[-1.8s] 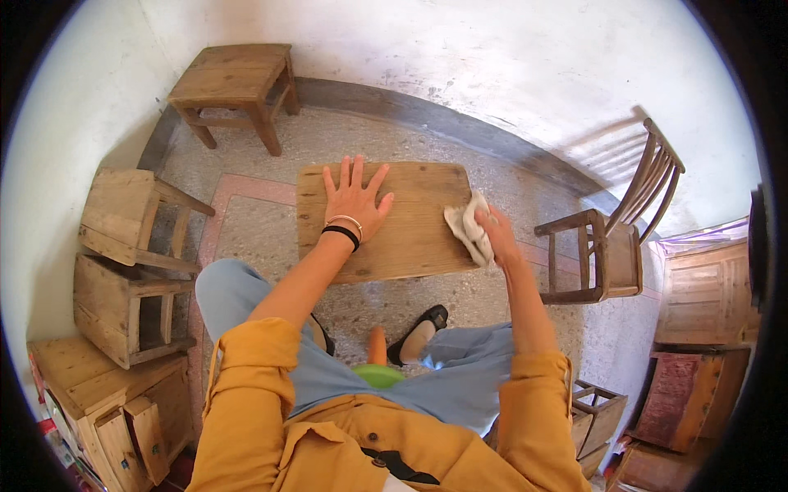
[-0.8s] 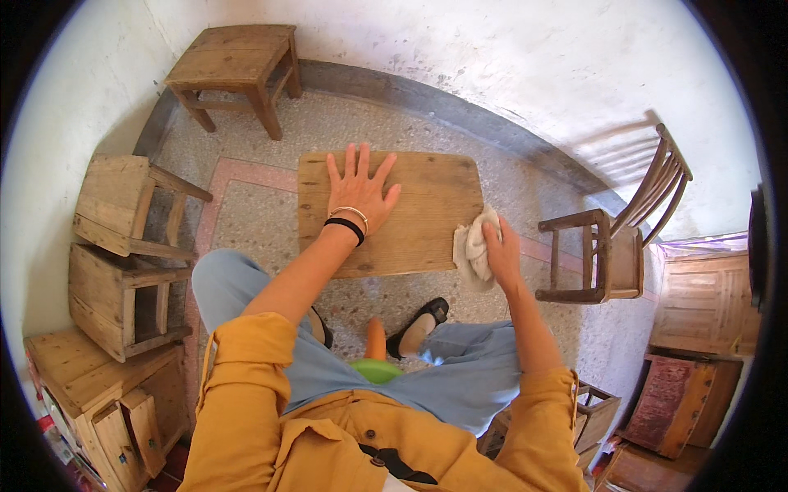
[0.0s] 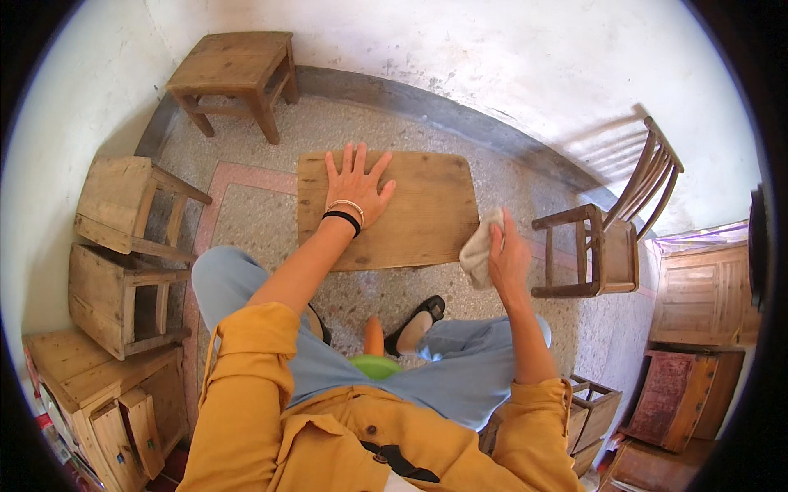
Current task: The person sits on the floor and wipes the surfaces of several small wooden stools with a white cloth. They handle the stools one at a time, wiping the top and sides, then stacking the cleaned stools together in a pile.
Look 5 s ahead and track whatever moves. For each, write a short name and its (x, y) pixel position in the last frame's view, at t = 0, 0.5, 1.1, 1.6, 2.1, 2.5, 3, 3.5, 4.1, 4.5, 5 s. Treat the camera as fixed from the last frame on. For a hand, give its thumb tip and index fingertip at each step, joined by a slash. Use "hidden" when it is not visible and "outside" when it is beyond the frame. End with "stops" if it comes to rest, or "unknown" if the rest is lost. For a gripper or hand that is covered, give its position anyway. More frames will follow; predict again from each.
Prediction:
white cloth: (479, 250) (453, 210) (472, 267) (402, 233) (367, 238) (311, 170) (312, 167) (321, 230) (319, 230) (309, 160) (326, 227)
right hand: (487, 228)/(496, 211) (435, 200)/(436, 177) (492, 230)/(489, 220) (452, 189)/(469, 171) (446, 200)/(462, 179) (453, 193)/(470, 174) (449, 197)/(465, 176) stops

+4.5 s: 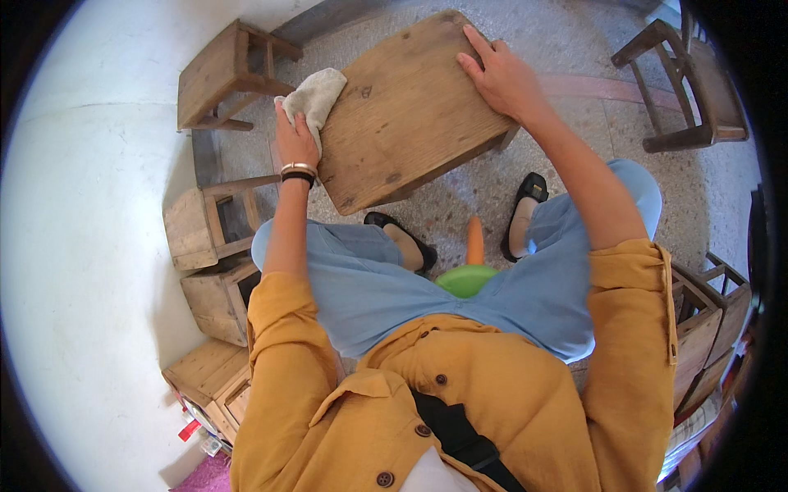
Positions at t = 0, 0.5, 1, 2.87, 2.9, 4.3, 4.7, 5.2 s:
white cloth: (313, 101) (356, 152) (341, 140) (373, 192) (377, 196) (372, 213) (241, 268) (179, 308)
small wooden stool: (406, 113) (407, 107) (406, 111) (394, 115) (395, 115) (163, 242) (131, 305) (123, 285)
left hand: (301, 115)/(279, 101) (340, 172)/(315, 149) (329, 159)/(304, 137) (370, 220)/(343, 192) (372, 226)/(349, 197) (290, 190)/(330, 142) (185, 290)/(184, 238) (180, 318)/(163, 290)
right hand: (466, 57)/(470, 29) (469, 58)/(476, 31) (471, 59)/(478, 31) (484, 54)/(489, 26) (486, 53)/(492, 26) (272, 142)/(277, 78) (150, 290)/(129, 240) (187, 330)/(152, 324)

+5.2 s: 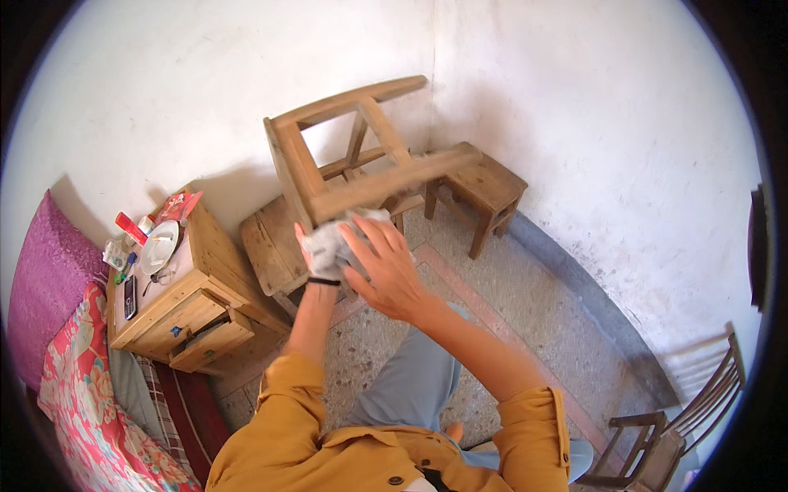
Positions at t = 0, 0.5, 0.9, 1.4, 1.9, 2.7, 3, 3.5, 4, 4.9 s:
white cloth: (345, 241) (339, 222) (303, 258) (333, 261) (322, 262) (333, 258) (422, 274) (587, 435) (596, 417) (605, 396)
small wooden stool: (339, 160) (325, 160) (322, 162) (318, 164) (296, 165) (311, 149) (327, 172) stops
small dark wooden stool: (480, 182) (480, 182) (480, 182) (480, 182) (477, 173) (555, 322) (573, 397) (606, 405) (570, 419) (562, 425)
left hand: (302, 227)/(332, 206) (302, 195)/(325, 190) (333, 233)/(326, 212) (357, 221)/(338, 221) (337, 220)/(318, 220) (345, 219)/(337, 199) (437, 238)/(442, 217) (596, 402)/(604, 400) (559, 389)/(555, 383) (554, 386)/(553, 384)
right hand: (356, 269)/(353, 227) (476, 332)/(482, 315) (480, 359)/(478, 349) (497, 295)/(493, 296) (502, 204)/(501, 211) (558, 371)/(558, 367) (528, 420)/(525, 415) (572, 424)/(604, 416) (588, 395)/(605, 390) (592, 369)/(609, 363)

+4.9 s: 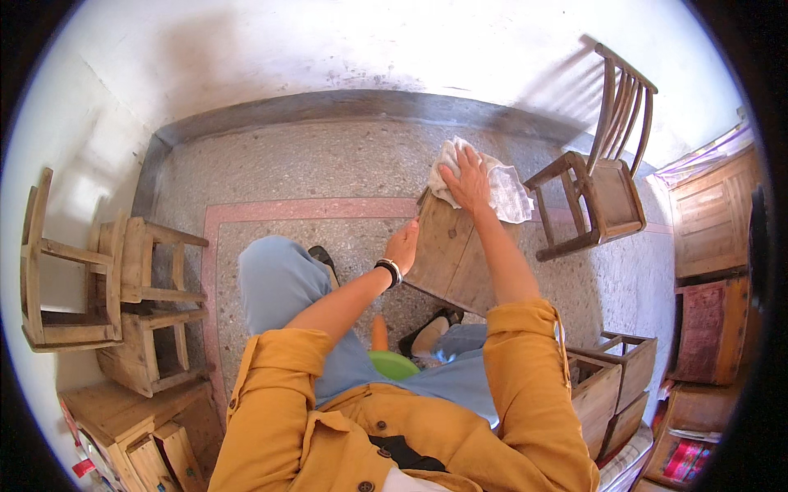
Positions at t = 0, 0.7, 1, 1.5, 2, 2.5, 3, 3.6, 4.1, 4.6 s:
white cloth: (483, 184) (488, 179) (460, 244) (503, 191) (493, 245) (467, 265) (480, 204) (508, 201) (486, 274) (508, 210)
small dark wooden stool: (462, 246) (461, 245) (466, 214) (463, 234) (467, 231) (470, 218) (462, 239) (465, 232) stops
left hand: (413, 222)/(415, 217) (427, 224)/(420, 220) (409, 219)/(423, 222) (432, 227)/(416, 218) (430, 229)/(417, 218) (426, 225)/(418, 218) (425, 224)/(419, 217) (427, 240)/(416, 207) (453, 212)/(440, 179) (451, 211)/(440, 177)
right hand: (440, 172)/(456, 152) (463, 162)/(480, 148) (431, 250)/(439, 216) (491, 185)/(508, 172) (484, 245)/(503, 222) (436, 267)/(450, 235) (449, 195)/(472, 174) (498, 194)/(522, 192) (480, 278)/(502, 267) (503, 215)/(520, 210)

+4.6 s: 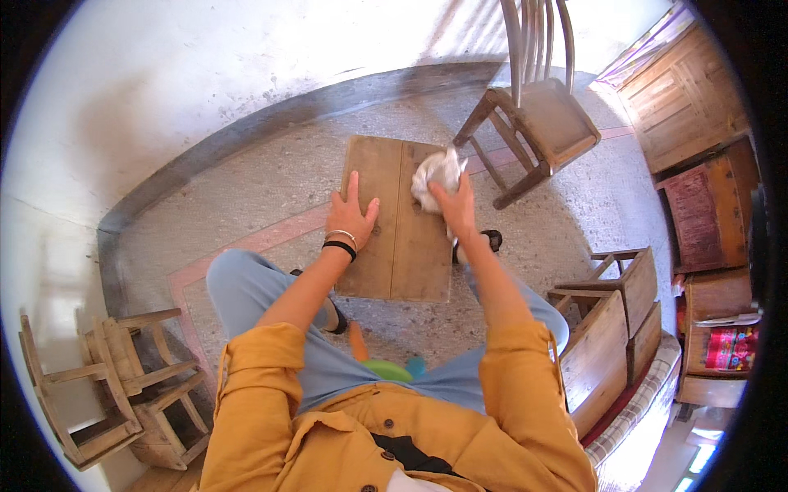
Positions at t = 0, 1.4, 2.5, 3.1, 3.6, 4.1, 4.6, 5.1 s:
white cloth: (438, 178) (370, 206) (340, 267) (350, 258) (342, 182) (341, 268) (345, 204) (368, 230)
left hand: (375, 203)/(353, 172) (359, 186)/(364, 162) (323, 261)/(343, 230) (329, 238)/(347, 209) (333, 172)/(346, 147) (327, 265)/(347, 231) (336, 193)/(352, 163) (372, 216)/(404, 192)
right hand: (433, 186)/(453, 173) (413, 275)/(430, 204) stops

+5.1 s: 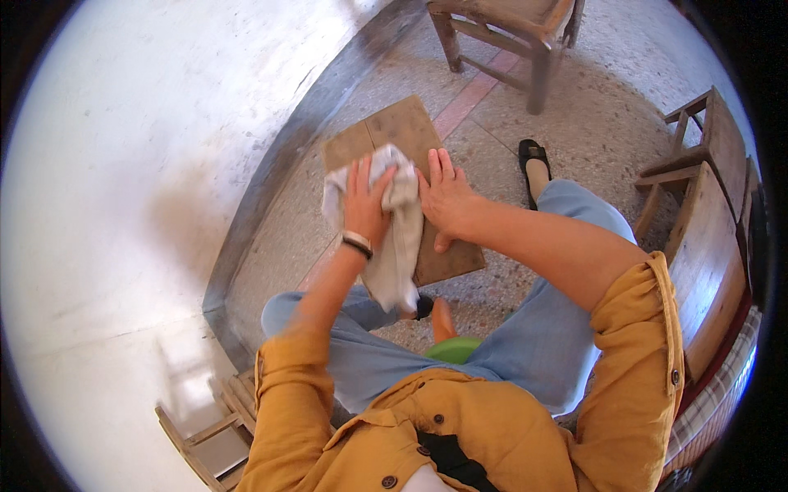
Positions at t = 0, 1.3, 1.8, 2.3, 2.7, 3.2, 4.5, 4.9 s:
white cloth: (382, 221) (382, 262) (354, 177) (412, 244) (420, 175) (426, 208) (434, 168) (399, 130)
small dark wooden stool: (404, 199) hidden (403, 199) (396, 190) (405, 202) (387, 211) (370, 202) (378, 202)
left hand: (382, 205)/(394, 168) (364, 262)/(356, 227) (349, 171)/(337, 141) (387, 240)/(385, 196) (357, 225)/(366, 221) (337, 194)/(337, 199) (360, 147)/(348, 139) (363, 145)/(348, 136)

